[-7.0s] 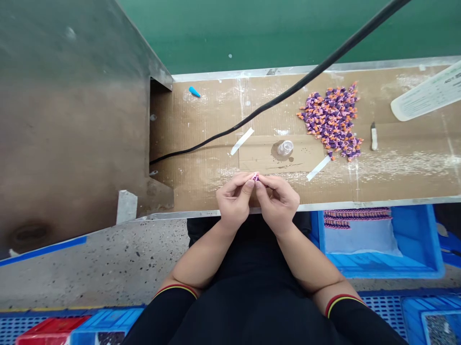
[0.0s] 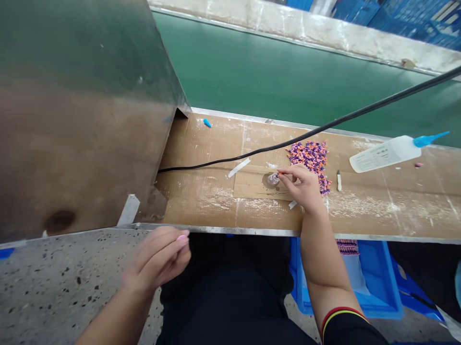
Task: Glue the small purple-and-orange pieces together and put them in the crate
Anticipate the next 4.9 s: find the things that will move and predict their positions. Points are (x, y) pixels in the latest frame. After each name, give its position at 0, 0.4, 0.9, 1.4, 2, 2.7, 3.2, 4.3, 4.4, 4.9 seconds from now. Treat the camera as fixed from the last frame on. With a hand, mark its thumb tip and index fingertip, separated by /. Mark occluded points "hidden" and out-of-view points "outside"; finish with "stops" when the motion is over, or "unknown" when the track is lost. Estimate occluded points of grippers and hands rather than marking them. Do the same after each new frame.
small purple-and-orange piece: (277, 174) (280, 173) (285, 172) (287, 174) (272, 192) (252, 205) (255, 204) (250, 200) stops
small pink piece: hidden (228, 211) (237, 207) (235, 206) (239, 196) (244, 201) (248, 198) stops
right hand: (280, 174)/(276, 172) (281, 172)/(278, 169) (286, 172)/(284, 170) (289, 174)/(288, 172) (272, 195)/(272, 193) (254, 208)/(252, 204) (255, 207)/(254, 203) (251, 204)/(249, 201) stops

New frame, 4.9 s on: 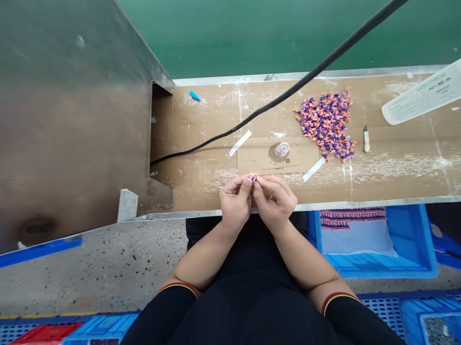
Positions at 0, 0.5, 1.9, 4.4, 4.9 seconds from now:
right hand: (257, 182)/(254, 180) (258, 183)/(256, 181) (263, 183)/(260, 181) (428, 191)/(413, 186) (326, 157)/(327, 154)

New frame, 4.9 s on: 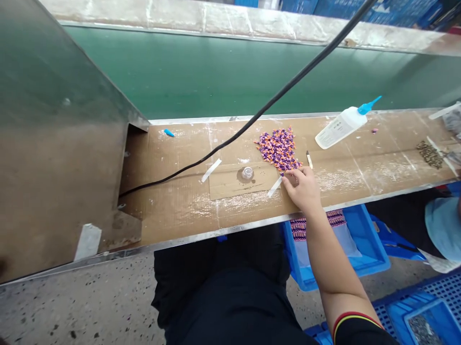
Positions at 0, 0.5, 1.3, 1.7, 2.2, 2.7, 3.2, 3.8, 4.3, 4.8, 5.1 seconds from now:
small purple-and-orange piece: (282, 175) (268, 168) (252, 171) (252, 171) (267, 169) (261, 173) (236, 204) (234, 207) (235, 203) (227, 203) (226, 203)
right hand: (283, 177)/(285, 175) (266, 171)/(263, 171) (251, 171)/(249, 172) (251, 171)/(249, 172) (266, 171)/(264, 171) (262, 174)/(260, 175) (234, 206)/(232, 203) (231, 210)/(230, 207) (235, 209)/(234, 205) (228, 207)/(225, 205) (227, 207)/(225, 205)

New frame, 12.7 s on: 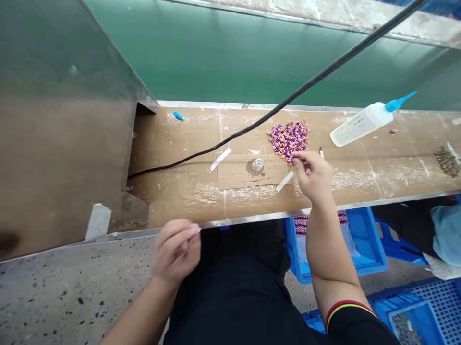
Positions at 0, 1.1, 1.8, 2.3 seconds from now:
small purple-and-orange piece: (292, 158) (270, 170) (263, 180) (239, 195)
small pink piece: (197, 230) (224, 198) (220, 193) (231, 189)
left hand: (201, 225)/(201, 227) (223, 200)/(226, 196) (220, 192)/(223, 187) (230, 191)/(232, 187)
right hand: (294, 159)/(290, 157) (273, 171)/(269, 173) (267, 182)/(262, 181) (244, 196)/(239, 194)

